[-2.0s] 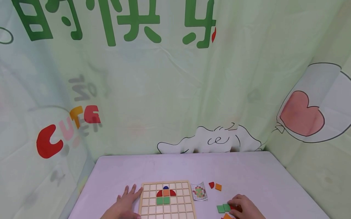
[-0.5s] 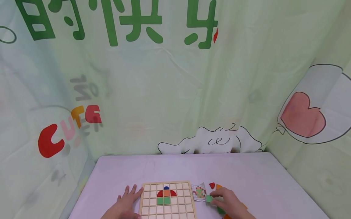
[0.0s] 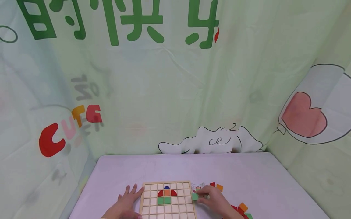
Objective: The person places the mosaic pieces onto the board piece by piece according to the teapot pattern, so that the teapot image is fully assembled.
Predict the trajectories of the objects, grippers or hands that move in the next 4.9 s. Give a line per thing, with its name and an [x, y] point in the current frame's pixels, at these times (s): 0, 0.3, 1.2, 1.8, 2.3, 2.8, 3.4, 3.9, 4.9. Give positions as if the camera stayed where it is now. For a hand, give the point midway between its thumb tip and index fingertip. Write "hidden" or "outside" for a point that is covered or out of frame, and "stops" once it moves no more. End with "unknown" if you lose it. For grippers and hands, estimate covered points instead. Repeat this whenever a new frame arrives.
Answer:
green square tile: [195, 196] [187, 196] [177, 200] [175, 199] stops
right hand: [203, 196] [196, 196] [185, 198] [184, 199] [183, 198] [183, 199] [185, 198] [197, 196] [226, 204]

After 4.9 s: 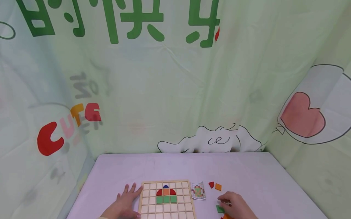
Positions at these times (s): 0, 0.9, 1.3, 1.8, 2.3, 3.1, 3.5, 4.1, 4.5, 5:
green square tile: [220, 209] [219, 207] [219, 207] [219, 206] [213, 205] [191, 204] [182, 204] [170, 207] [167, 208] [167, 207]
right hand: [225, 203] [227, 208] [228, 208] [227, 207] [222, 206] [201, 203] [192, 204] [179, 207] [177, 208] [176, 208]

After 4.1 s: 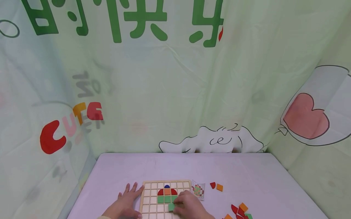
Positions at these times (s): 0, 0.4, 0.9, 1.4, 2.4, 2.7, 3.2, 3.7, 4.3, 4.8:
right hand: [180, 208] [178, 209] [177, 208] [177, 208] [177, 208] [185, 203] [211, 192] [211, 197] [216, 198] [216, 198]

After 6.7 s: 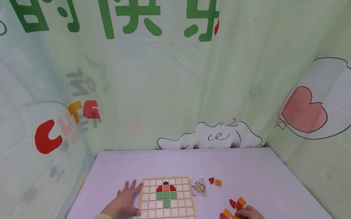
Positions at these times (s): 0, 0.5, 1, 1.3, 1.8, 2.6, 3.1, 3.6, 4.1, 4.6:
orange square tile: [235, 217] [228, 214] [222, 212] [205, 209] [182, 204] [163, 202] [160, 204] stops

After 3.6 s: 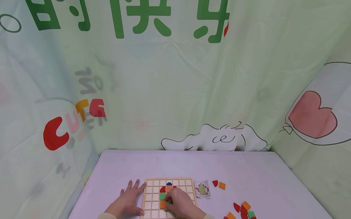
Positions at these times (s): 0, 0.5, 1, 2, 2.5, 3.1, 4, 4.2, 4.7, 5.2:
orange square tile: [231, 216] [231, 216] [231, 216] [231, 216] [231, 216] [231, 217] [229, 215] [224, 213] [203, 209] [186, 204]
right hand: [173, 206] [173, 206] [178, 200] [228, 208] outside [238, 218] [236, 217] [231, 214] [210, 210] [193, 204]

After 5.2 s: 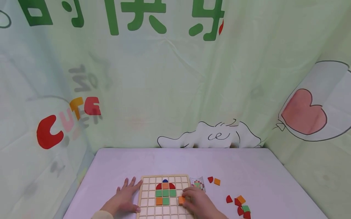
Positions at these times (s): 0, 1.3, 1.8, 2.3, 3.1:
orange square tile: [182, 200] [173, 201] stops
right hand: [189, 200] [181, 201] [181, 201] [182, 201] [204, 198]

